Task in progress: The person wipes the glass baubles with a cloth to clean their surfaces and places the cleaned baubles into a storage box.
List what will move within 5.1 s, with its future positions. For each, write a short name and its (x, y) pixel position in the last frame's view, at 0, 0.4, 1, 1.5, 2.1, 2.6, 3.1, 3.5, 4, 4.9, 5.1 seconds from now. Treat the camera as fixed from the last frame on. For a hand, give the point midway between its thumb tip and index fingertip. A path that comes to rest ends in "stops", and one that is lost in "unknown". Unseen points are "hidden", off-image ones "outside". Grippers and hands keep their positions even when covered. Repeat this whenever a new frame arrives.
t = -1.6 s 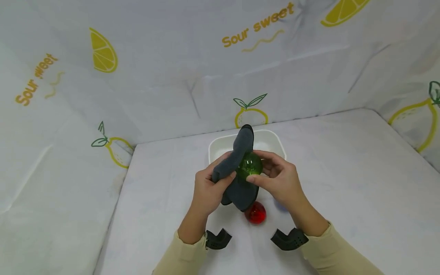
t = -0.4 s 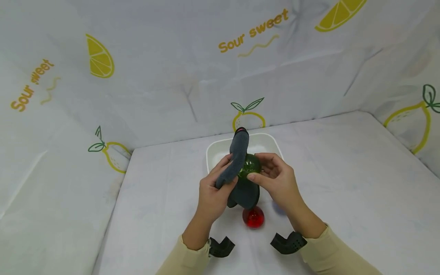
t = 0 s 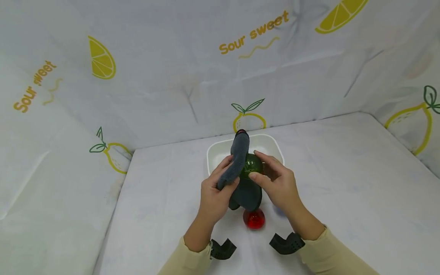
right hand: (259, 164) (257, 164) (258, 170) (260, 169) (258, 169) (262, 164) (258, 170) (255, 177) (254, 177) (259, 166) (261, 164)

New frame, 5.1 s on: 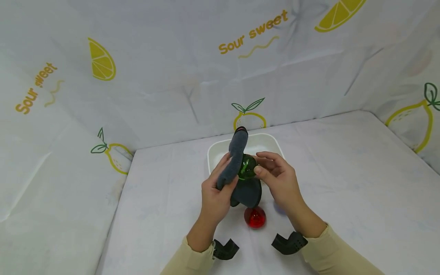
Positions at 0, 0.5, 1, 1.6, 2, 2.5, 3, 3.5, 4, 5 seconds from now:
right hand: (261, 163) (255, 167) (257, 169) (261, 162) (264, 164) (258, 170) (253, 173) (255, 170) (258, 168) (256, 166)

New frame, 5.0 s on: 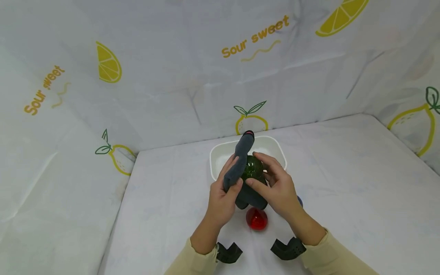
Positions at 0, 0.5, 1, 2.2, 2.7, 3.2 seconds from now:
dark gray cleaning cloth: (240, 168) (239, 168) (239, 167) (234, 167) (235, 165) (233, 162)
left hand: (246, 169) (246, 169) (246, 169) (241, 166) stops

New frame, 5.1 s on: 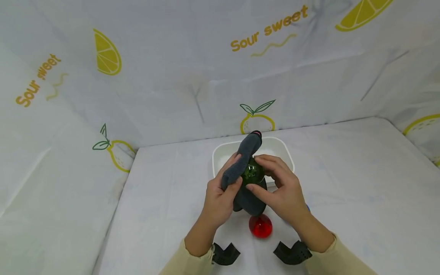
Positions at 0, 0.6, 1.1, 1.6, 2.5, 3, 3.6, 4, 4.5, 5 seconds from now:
right hand: (258, 174) (261, 177) (267, 165) (260, 172) (258, 178) (261, 176) (261, 175) (258, 178) stops

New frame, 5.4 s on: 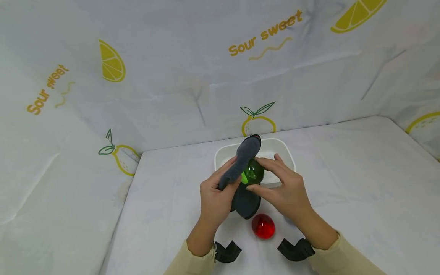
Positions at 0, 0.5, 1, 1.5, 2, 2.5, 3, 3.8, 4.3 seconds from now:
dark gray cleaning cloth: (239, 169) (242, 168) (241, 168) (241, 167) (244, 166) (249, 165) (242, 167) (245, 169) (249, 167)
green glass ball: (252, 173) (254, 174) (254, 169) (254, 172) (257, 169) (265, 166) (257, 168) (258, 173) (262, 174)
left hand: (244, 168) (246, 170) (244, 167) (246, 169) (250, 171) (256, 175) (247, 170) (251, 174) (253, 176)
right hand: (257, 173) (260, 175) (261, 170) (259, 173) (261, 173) (269, 166) (263, 172) (260, 173) (266, 167)

